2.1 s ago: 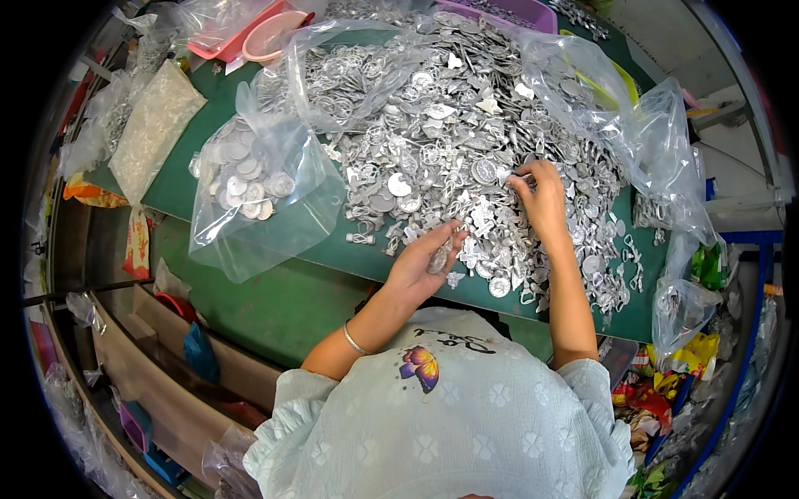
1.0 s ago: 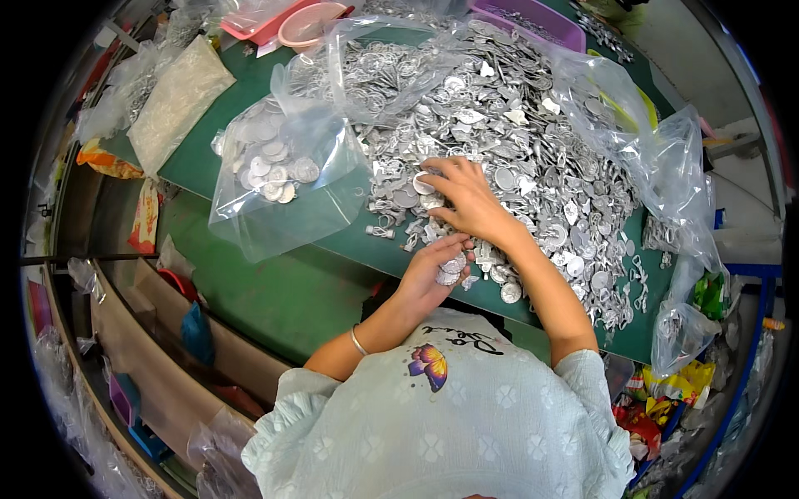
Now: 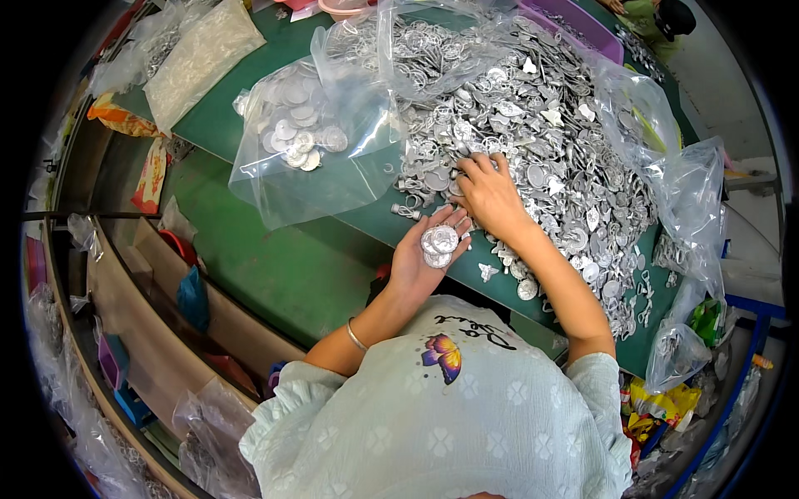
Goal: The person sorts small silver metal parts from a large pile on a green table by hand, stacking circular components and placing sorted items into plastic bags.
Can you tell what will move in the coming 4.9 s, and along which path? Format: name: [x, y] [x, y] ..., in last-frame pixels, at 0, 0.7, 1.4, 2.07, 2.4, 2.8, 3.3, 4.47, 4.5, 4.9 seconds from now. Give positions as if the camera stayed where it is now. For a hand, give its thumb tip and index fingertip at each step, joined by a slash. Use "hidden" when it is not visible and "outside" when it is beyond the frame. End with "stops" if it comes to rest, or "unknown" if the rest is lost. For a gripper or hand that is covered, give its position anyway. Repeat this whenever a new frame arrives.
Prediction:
stack of embossed silver discs: [438, 246] [454, 230] [467, 227] [463, 230] [480, 235] [471, 235] [466, 234] [502, 255] stops
embossed silver disc: hidden hidden hidden hidden hidden hidden hidden [583, 185] [587, 188] [563, 237]
left hand: [426, 214]/[451, 207] [453, 209]/[461, 196] [469, 193]/[476, 203] [465, 197]/[477, 206] [484, 204]/[498, 206] [475, 204]/[490, 203] [464, 204]/[475, 211] [507, 220]/[517, 226] [507, 221]/[518, 225] [503, 215]/[532, 227]
right hand: [461, 197]/[463, 179] [490, 199]/[492, 188] [495, 135]/[513, 121] [542, 155]/[549, 153] [505, 101]/[516, 104] [551, 157]/[558, 156] [510, 231]/[519, 201] [592, 186]/[591, 190] [596, 189]/[592, 194] [576, 232]/[565, 235]

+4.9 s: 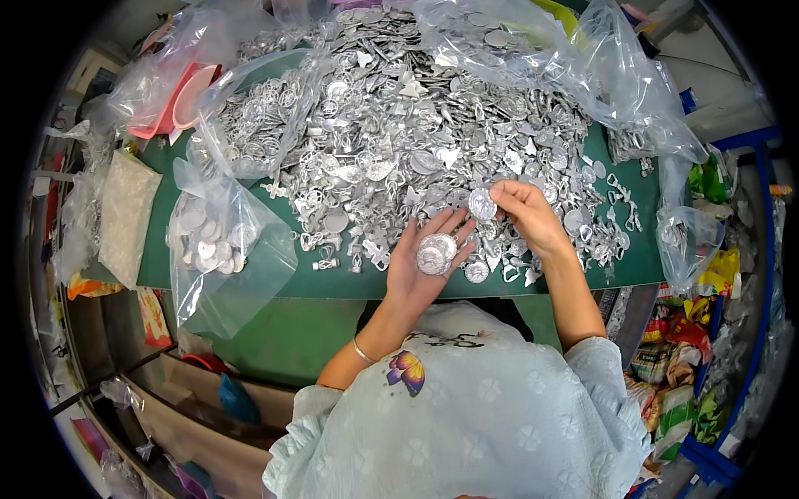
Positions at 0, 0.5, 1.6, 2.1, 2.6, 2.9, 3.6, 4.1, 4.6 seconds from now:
stack of embossed silver discs: [436, 253] [449, 271] [469, 273] [487, 279] [498, 269] [503, 269] [509, 275] [517, 276] [515, 272]
left hand: [412, 217]/[450, 209] [456, 252]/[463, 236] [480, 259]/[485, 240] [494, 260]/[502, 252] [498, 246]/[511, 242] [504, 246]/[515, 241] [517, 270]/[524, 247] [526, 272]/[532, 249] [522, 253]/[524, 239]
right hand: [493, 191]/[485, 200] [504, 166]/[508, 162] [549, 180]/[548, 175] [537, 225]/[551, 212] [543, 257]/[550, 244] [564, 223]/[576, 217] [562, 231]/[568, 222] [565, 235]/[573, 228] [561, 255]/[568, 247]

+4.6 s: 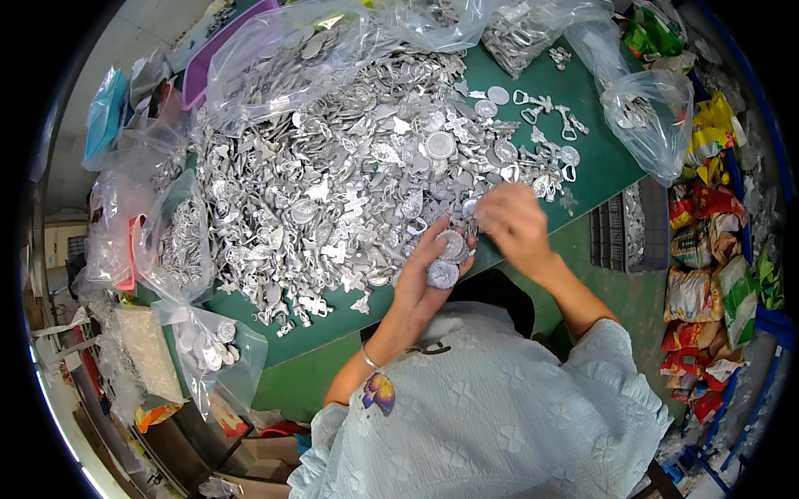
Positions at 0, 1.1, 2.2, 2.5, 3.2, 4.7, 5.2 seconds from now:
stack of embossed silver discs: [447, 259] [447, 263] [447, 252] [449, 247] [446, 243] [463, 247] [471, 243]
embossed silver disc: [486, 109] hidden hidden [477, 138] [451, 228] hidden hidden
embossed silver disc: hidden hidden hidden hidden hidden [529, 157] [476, 232]
left hand: [440, 240]/[445, 218] [450, 249]/[450, 220] [447, 228]/[451, 209] [443, 220]/[449, 201] [437, 227]/[446, 199] [450, 220]/[469, 209] [457, 219]/[483, 205]
right hand: [484, 219]/[485, 207] [471, 106]/[474, 101] [494, 115]/[493, 97] [483, 142]/[486, 140] [517, 145]/[513, 130] [534, 154]/[527, 150] [575, 155]/[583, 155]

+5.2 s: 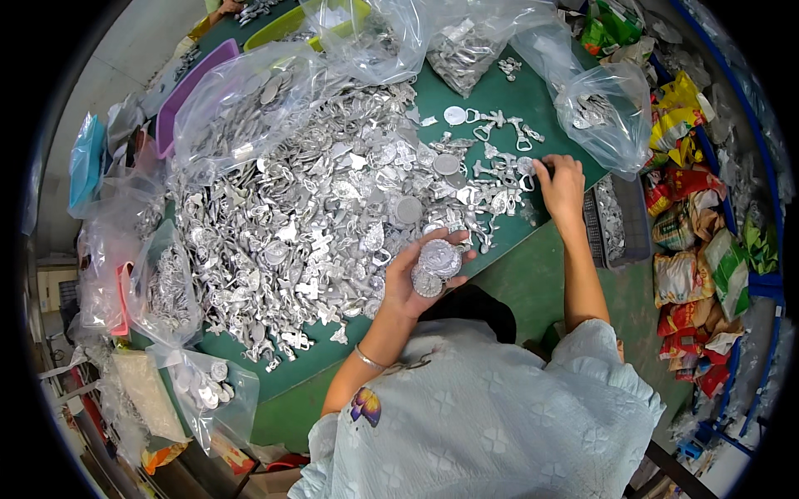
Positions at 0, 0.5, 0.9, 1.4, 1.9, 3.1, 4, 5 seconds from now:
stack of embossed silver discs: [434, 267] [439, 267] [434, 264] [439, 261] [407, 282] hidden hidden hidden
embossed silver disc: [526, 165] [475, 201] [441, 242] hidden hidden hidden hidden hidden
left hand: [418, 246]/[443, 228] [424, 243]/[447, 226] [403, 247]/[444, 227] [418, 238]/[442, 219] [384, 276]/[401, 241] [258, 380]/[242, 378] [300, 327]/[292, 320] [386, 279]/[385, 247]
right hand: [533, 164]/[542, 163] [485, 200]/[486, 186] [461, 189]/[467, 181] [459, 215]/[457, 215] [430, 258]/[406, 234] [356, 277]/[343, 261] [363, 303]/[340, 279] [377, 192]/[371, 174]

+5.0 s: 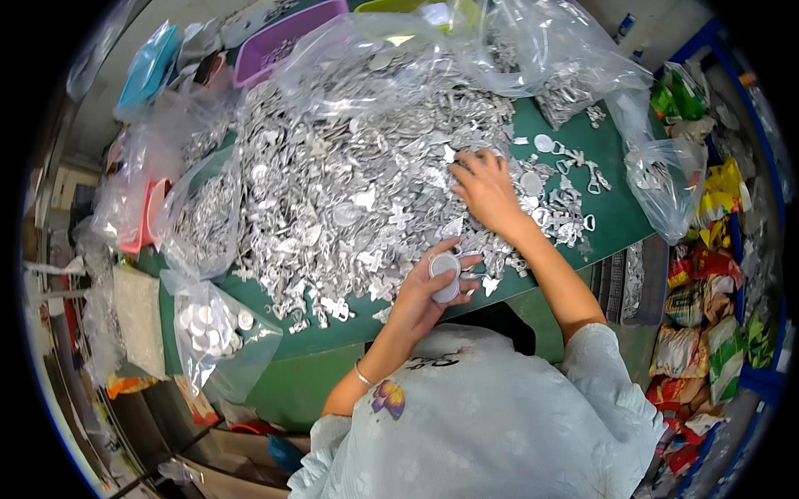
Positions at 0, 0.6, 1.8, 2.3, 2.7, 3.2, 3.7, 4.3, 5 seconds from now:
stack of smooth silver discs: [444, 277] [442, 274] [471, 265] [458, 286] [446, 287] [457, 270] [448, 259] [389, 228] [460, 239]
smooth silver disc: [544, 143] [544, 143] [544, 143] [544, 143] [544, 143] [517, 169] [463, 235] hidden hidden
smooth silver disc: hidden hidden hidden hidden [488, 155] [488, 155] [488, 155] [489, 161] [476, 201]
left hand: [453, 271]/[455, 242] [441, 257]/[457, 246] [457, 245]/[474, 236] [468, 273]/[471, 251] [453, 269]/[465, 250] [452, 238]/[470, 226] [447, 232]/[458, 213] [398, 213]/[388, 184] [457, 226]/[465, 219]
right hand: [457, 189]/[456, 170] [506, 180]/[506, 175] [498, 229]/[499, 216] [475, 170]/[482, 141] [483, 191]/[482, 174] [510, 174]/[518, 169] [495, 164]/[489, 140] [490, 162]/[495, 144] [474, 212]/[475, 202]

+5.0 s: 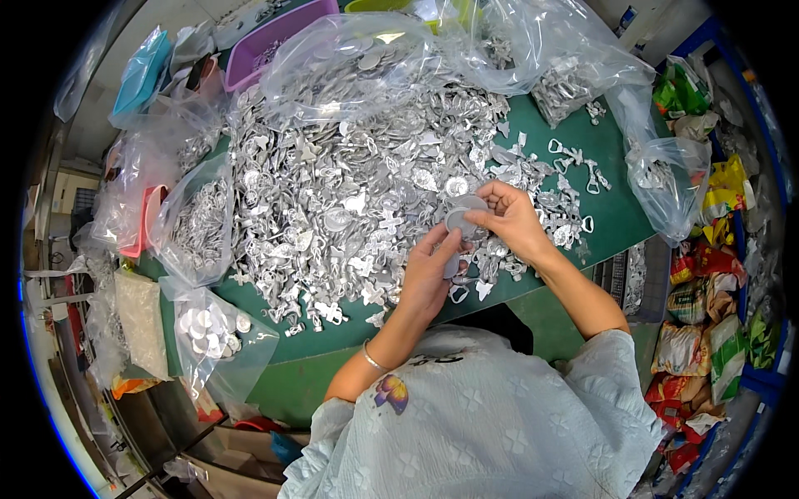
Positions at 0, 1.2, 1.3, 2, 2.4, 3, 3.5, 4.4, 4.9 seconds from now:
stack of smooth silver discs: [454, 243] [443, 284] [443, 284] [438, 294] [444, 287] [448, 286] [452, 283] [441, 291] [429, 295]
smooth silver disc: hidden [493, 206] [494, 206] [492, 211] [451, 279] [455, 277] [460, 273] hidden hidden
embossed silver disc: hidden hidden hidden hidden hidden [494, 221] [478, 249] hidden hidden
embossed silver disc: hidden hidden hidden hidden hidden hidden hidden [477, 185] [481, 167]
left hand: [451, 230]/[460, 222] [451, 262]/[457, 247] [449, 263]/[456, 248] [432, 264]/[458, 252] [433, 264]/[452, 245] [442, 266]/[456, 246] [444, 260]/[459, 244] [449, 282]/[453, 255] [436, 286]/[442, 258]
right hand: [469, 216]/[470, 205] [492, 211]/[491, 193] [493, 211]/[493, 194] [491, 204]/[486, 193] [474, 232]/[475, 208] [498, 214]/[503, 196] [486, 248]/[485, 232] [466, 195]/[471, 168] [471, 175]/[473, 155]

